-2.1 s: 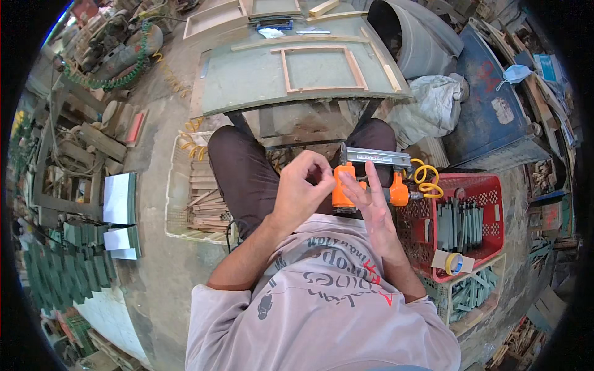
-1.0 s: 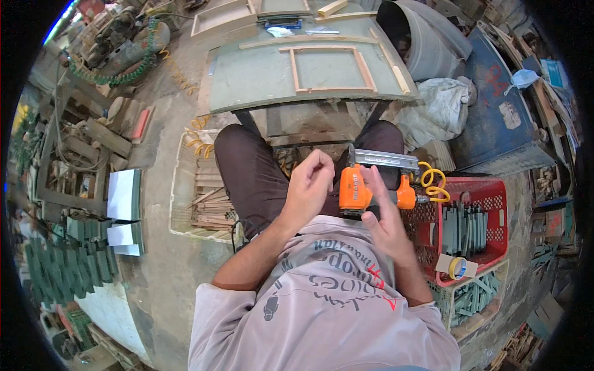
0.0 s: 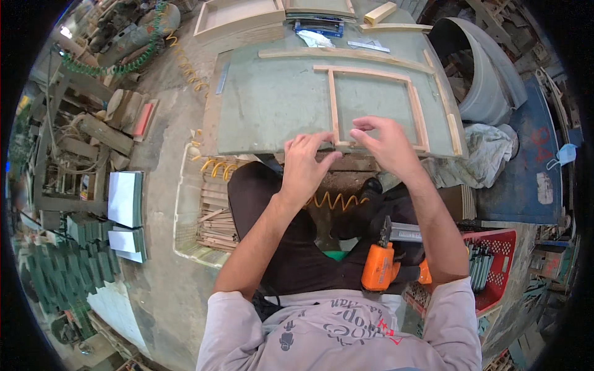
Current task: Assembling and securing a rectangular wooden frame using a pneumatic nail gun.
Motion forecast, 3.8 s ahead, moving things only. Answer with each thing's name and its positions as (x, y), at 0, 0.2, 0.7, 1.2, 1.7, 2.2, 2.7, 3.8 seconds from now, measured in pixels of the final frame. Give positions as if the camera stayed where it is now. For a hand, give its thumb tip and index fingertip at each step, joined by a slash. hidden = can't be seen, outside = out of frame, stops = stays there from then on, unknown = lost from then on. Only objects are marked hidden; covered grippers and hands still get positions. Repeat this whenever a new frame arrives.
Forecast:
orange pneumatic nail gun: (388, 260) (388, 260) (388, 260) (388, 260) (388, 260) (388, 260) (395, 262) (367, 205)
right hand: (355, 132)/(357, 124) (345, 130)/(346, 126) (342, 135)/(343, 135) (341, 136)/(344, 136) (340, 139)/(344, 136) (349, 150)/(353, 134) (406, 284)/(412, 246) (393, 234)/(375, 190)

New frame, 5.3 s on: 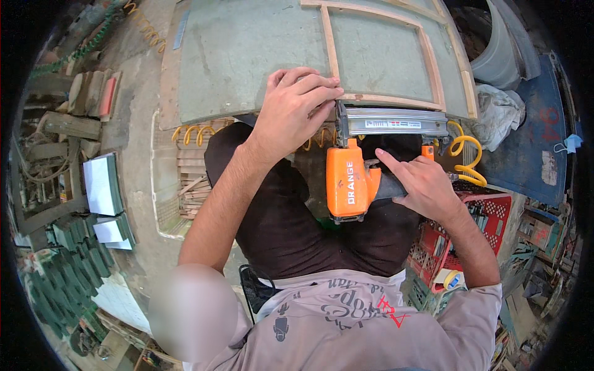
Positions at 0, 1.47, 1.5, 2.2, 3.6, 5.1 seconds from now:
orange pneumatic nail gun: (368, 165) (367, 165) (367, 165) (368, 167) (387, 226) (396, 223)
left hand: (327, 105)/(338, 91) (326, 103)/(336, 82) (326, 103)/(335, 81) (321, 101)/(335, 89) (330, 101)/(324, 77) (369, 18)/(357, 12)
right hand: (399, 201)/(380, 151) (399, 201)/(380, 150) (399, 201)/(380, 151) (399, 200)/(381, 151) (398, 240)/(408, 205) (391, 99)/(374, 114)

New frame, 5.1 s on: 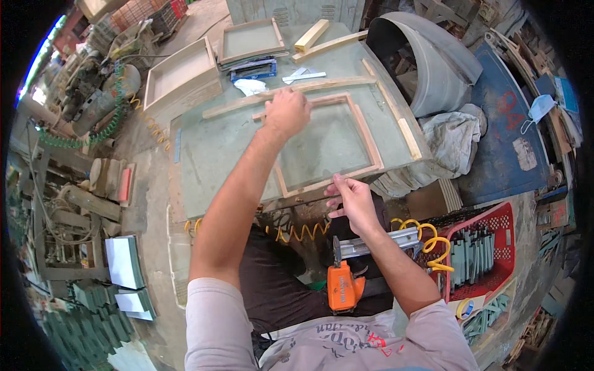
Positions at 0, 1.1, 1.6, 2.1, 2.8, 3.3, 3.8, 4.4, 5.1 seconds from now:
left hand: (308, 109)/(300, 105) (359, 215)/(327, 186) (361, 210)/(333, 184) (362, 215)/(335, 183) (285, 204)/(281, 188) (274, 199)/(277, 188) (282, 194)/(282, 187) (284, 194)/(277, 178) (288, 194)/(279, 184)
right hand: (336, 174)/(327, 190) (319, 107)/(314, 105) (320, 107)/(317, 109) (326, 108)/(319, 104) (383, 176)/(381, 163) (380, 173)/(378, 167) (378, 169)/(378, 166) (356, 165)/(361, 158) (296, 179)/(303, 178)

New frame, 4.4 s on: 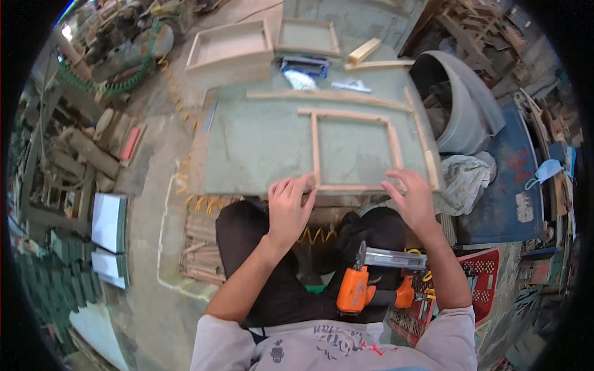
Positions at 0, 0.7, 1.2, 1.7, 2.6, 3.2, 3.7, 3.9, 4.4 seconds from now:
left hand: (311, 193)/(310, 176) (316, 195)/(311, 183) (314, 195)/(311, 186) (312, 197)/(308, 191) (384, 192)/(385, 186) stops
right hand: (386, 183)/(390, 177) (325, 182)/(330, 183) (320, 185)/(327, 185) (358, 186)/(360, 171) (410, 259)/(410, 242) (410, 226)/(408, 211) (377, 118)/(380, 112) (375, 123)/(376, 118) (393, 303)/(387, 271)

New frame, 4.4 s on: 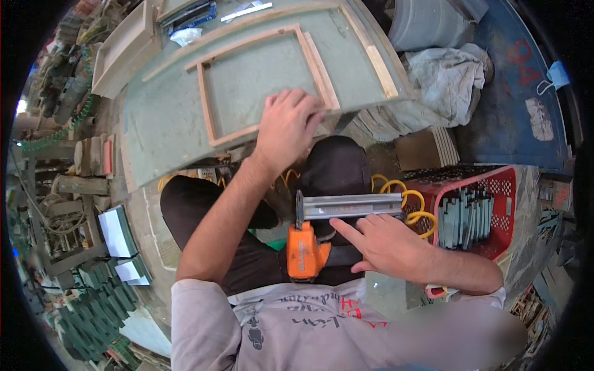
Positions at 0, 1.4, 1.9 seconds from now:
orange pneumatic nail gun: (325, 238) (363, 156) (366, 154)
right hand: (357, 264)/(337, 225) (394, 186)/(371, 146) (403, 175)/(374, 143)

